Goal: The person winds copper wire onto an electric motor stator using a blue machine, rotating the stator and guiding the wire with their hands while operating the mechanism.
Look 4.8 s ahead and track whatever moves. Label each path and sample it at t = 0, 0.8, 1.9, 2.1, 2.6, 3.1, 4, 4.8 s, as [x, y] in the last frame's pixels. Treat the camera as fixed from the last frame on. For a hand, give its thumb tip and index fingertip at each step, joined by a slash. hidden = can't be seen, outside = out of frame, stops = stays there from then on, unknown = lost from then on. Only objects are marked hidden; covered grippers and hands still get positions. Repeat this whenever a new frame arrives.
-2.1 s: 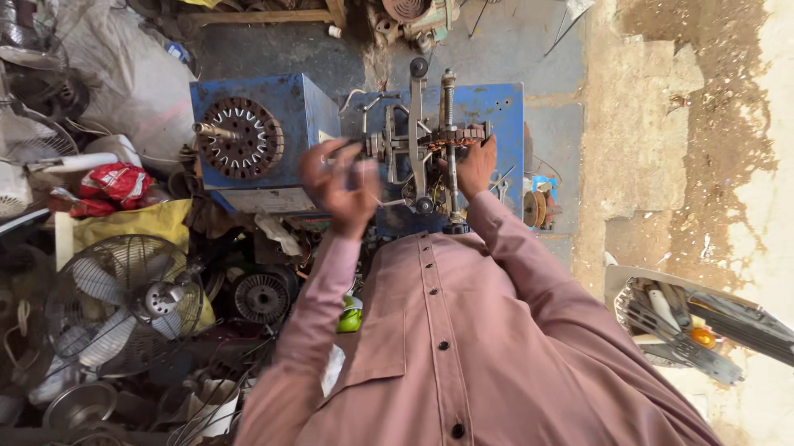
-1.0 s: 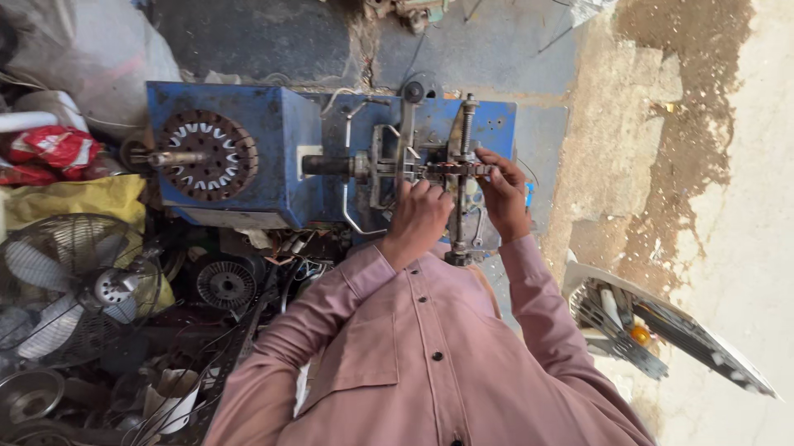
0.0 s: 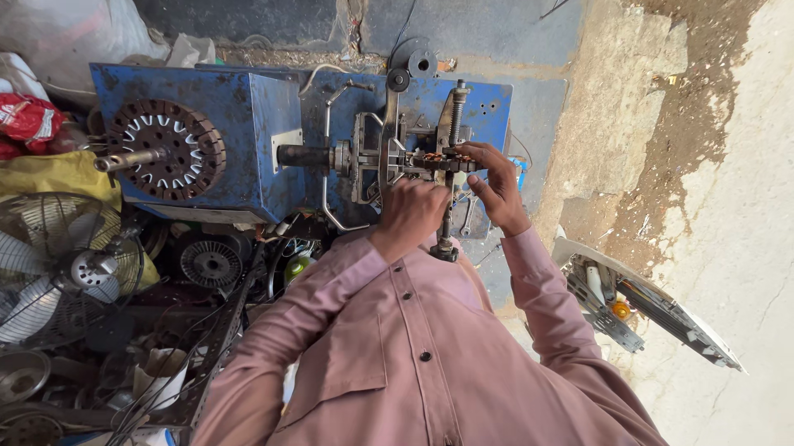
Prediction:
copper-wound motor stator: [448, 161] [443, 162] [472, 163] [473, 157] [464, 147] [460, 145] [457, 150] [437, 160]
left hand: [447, 196]/[440, 201] [450, 185]/[441, 189] [451, 174]/[445, 178] [461, 150]/[453, 149] [454, 126]/[449, 113] [451, 90]/[444, 93] [440, 78]/[439, 83] [437, 73]/[441, 78]
right hand: [469, 178]/[460, 149] [467, 173]/[456, 148] [451, 206]/[461, 180] [448, 205]/[464, 174] [379, 243]/[370, 214] [512, 150]/[502, 136] [487, 146]/[468, 133] [447, 171]/[434, 162]

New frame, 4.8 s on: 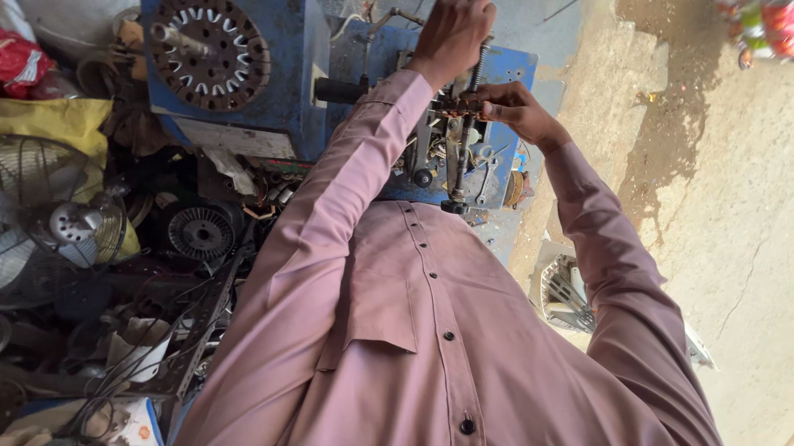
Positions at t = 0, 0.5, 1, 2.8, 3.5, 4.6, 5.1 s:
copper-wound motor stator: [466, 107] [464, 108] [461, 106] [459, 99] [465, 99] [461, 95] [456, 91]
left hand: [473, 22]/[476, 27] [477, 19]/[484, 14] [486, 17]/[489, 15] [487, 29]/outside [113, 64]/[143, 43] [323, 166]/[347, 177] [313, 177]/[324, 181]
right hand: [481, 111]/[465, 107] [478, 110]/[462, 105] [477, 108]/[465, 108] [507, 74]/[489, 69] [486, 57]/[488, 53] [479, 64]/[472, 60] [449, 71]/[458, 48]

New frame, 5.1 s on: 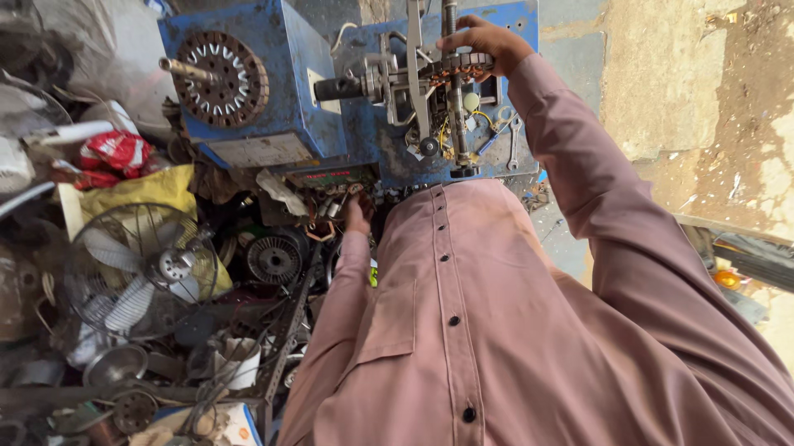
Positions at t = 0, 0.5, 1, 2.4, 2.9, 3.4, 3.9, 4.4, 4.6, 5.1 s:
copper-wound motor stator: [460, 66] [460, 67] [463, 65] [464, 72] [464, 73] [462, 75] [461, 75] [461, 76] [462, 77] [462, 87]
left hand: [351, 184]/[362, 186] [356, 173]/[366, 174] [345, 177]/[355, 179] [191, 122]/[201, 109] [190, 121]/[198, 107] [190, 123]/[201, 111] [188, 123]/[198, 110] [188, 122]/[199, 109] [189, 124]/[199, 110] [187, 140]/[194, 131]

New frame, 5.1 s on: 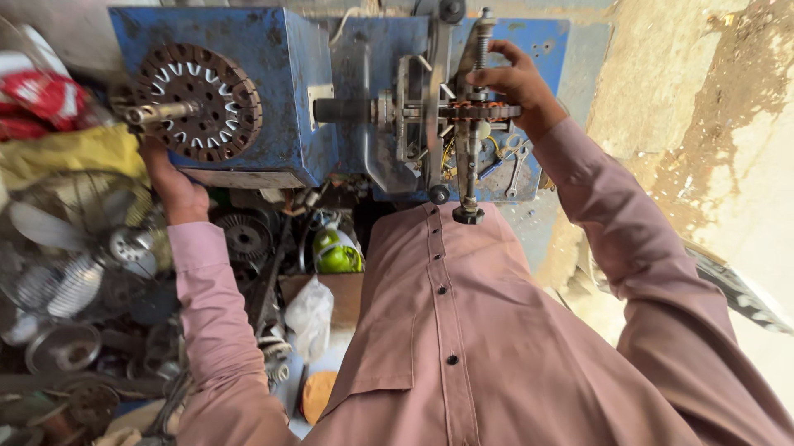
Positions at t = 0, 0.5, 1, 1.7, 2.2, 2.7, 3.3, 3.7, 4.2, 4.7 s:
copper-wound motor stator: [480, 111] [485, 115] [483, 115] [478, 98] stops
left hand: [149, 141]/[155, 124] [165, 158]/[173, 140] [163, 146]/[173, 132] [153, 119]/[165, 101] [152, 117]/[160, 97] [150, 119]/[162, 100] [150, 119]/[164, 98] [151, 120]/[162, 96] [150, 121]/[166, 99] [150, 124]/[166, 101]
right hand: [478, 80]/[481, 49] [479, 83]/[485, 46] [480, 83]/[483, 53] [467, 72]/[471, 38] stops

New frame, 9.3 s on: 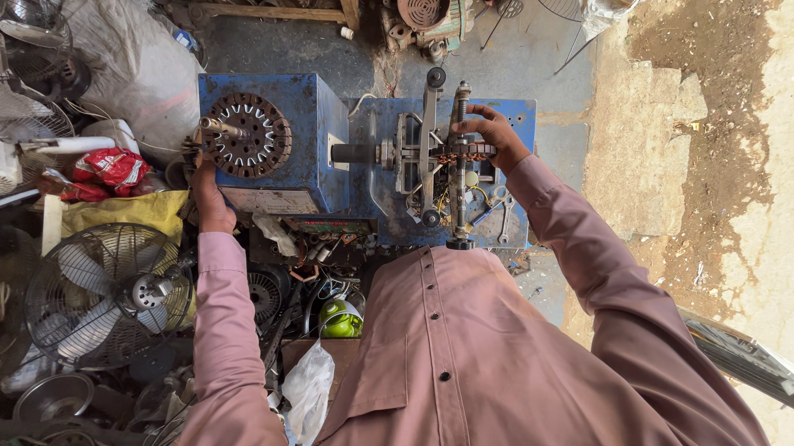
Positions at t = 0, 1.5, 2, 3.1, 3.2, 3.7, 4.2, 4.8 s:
copper-wound motor stator: [465, 151] [467, 150] [466, 151] [478, 156] [479, 156] [480, 156] [482, 157] [490, 154]
left hand: [207, 160]/[216, 154] [208, 158]/[218, 148] [209, 160]/[218, 149] [498, 159]/[513, 133] [505, 187]/[534, 156] [498, 204]/[523, 175] [464, 120]/[470, 114] [481, 130]/[471, 133]
right hand: [459, 129]/[463, 108] [460, 130]/[464, 109] [459, 129]/[464, 109] [452, 172]/[471, 142] [453, 170]/[472, 140] [459, 168]/[478, 141] [489, 164]/[519, 142] [507, 160]/[510, 143]

